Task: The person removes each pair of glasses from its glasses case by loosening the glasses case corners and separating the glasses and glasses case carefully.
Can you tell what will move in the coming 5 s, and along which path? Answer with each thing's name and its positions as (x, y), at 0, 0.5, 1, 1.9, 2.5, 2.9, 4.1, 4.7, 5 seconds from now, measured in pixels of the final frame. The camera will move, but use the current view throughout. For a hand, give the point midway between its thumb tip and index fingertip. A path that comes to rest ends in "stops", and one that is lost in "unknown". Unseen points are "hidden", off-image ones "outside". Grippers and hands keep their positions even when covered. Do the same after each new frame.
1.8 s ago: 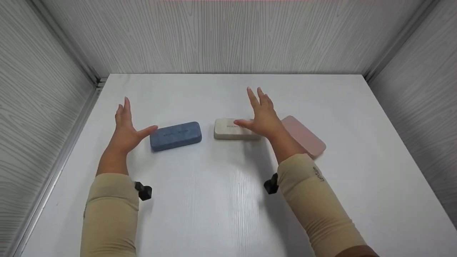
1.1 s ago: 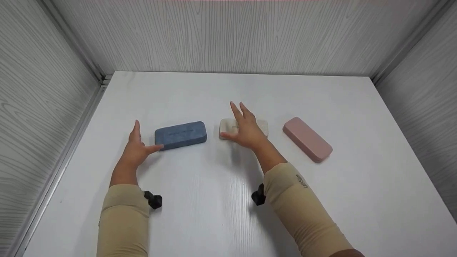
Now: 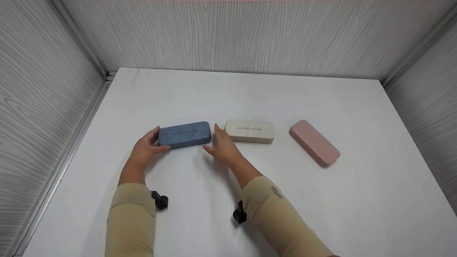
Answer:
blue glasses case: (185, 135) (186, 135) (188, 141) (186, 140) (189, 136) (192, 143) (192, 155) stops
left hand: (162, 133) (163, 135) (165, 138) (163, 137) (162, 134) (165, 142) (167, 155) stops
right hand: (207, 131) (206, 134) (208, 134) (205, 134) (210, 132) (212, 139) (213, 150) stops

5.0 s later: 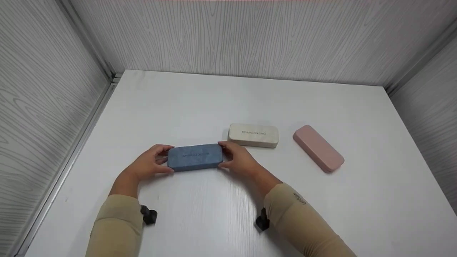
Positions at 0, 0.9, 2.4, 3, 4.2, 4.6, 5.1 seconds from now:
right hand: (216, 150) (214, 150) (214, 149) (214, 146) (213, 140) stops

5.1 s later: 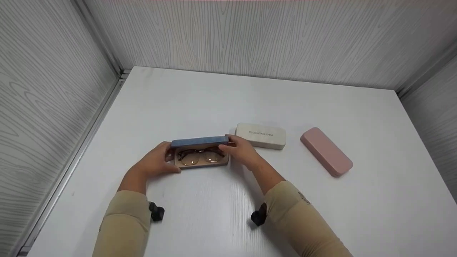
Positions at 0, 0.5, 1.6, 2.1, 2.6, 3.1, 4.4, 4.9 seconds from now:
right hand: (218, 137) (224, 132) (205, 151) (202, 158) (201, 151) (200, 152) (202, 151) (206, 150)

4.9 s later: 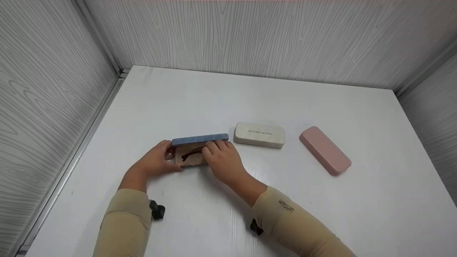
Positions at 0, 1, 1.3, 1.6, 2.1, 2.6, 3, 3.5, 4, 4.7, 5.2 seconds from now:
black-framed glasses: (201, 156) (208, 181) (207, 182) (209, 183) (208, 181) (208, 180) (209, 177) stops
right hand: (206, 149) (209, 170) (207, 170) (209, 172) (209, 171) (208, 170) (210, 168) (213, 157) (228, 135) (221, 130) (219, 132)

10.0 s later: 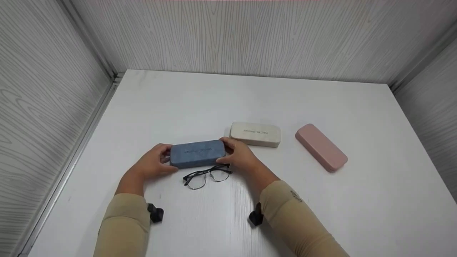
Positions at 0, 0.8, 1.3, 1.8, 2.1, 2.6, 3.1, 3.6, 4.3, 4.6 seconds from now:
blue glasses case: (198, 154) (198, 154) (198, 152) (197, 141) (194, 135) (190, 130) (188, 136) stops
left hand: (175, 155) (175, 156) (174, 154) (171, 141) (169, 136) (164, 133) (164, 137) (165, 138) (165, 137) (163, 130)
right hand: (214, 147) (216, 148) (216, 145) (215, 137) (214, 130) (208, 124) (207, 128) (208, 129) (211, 128) (214, 124)

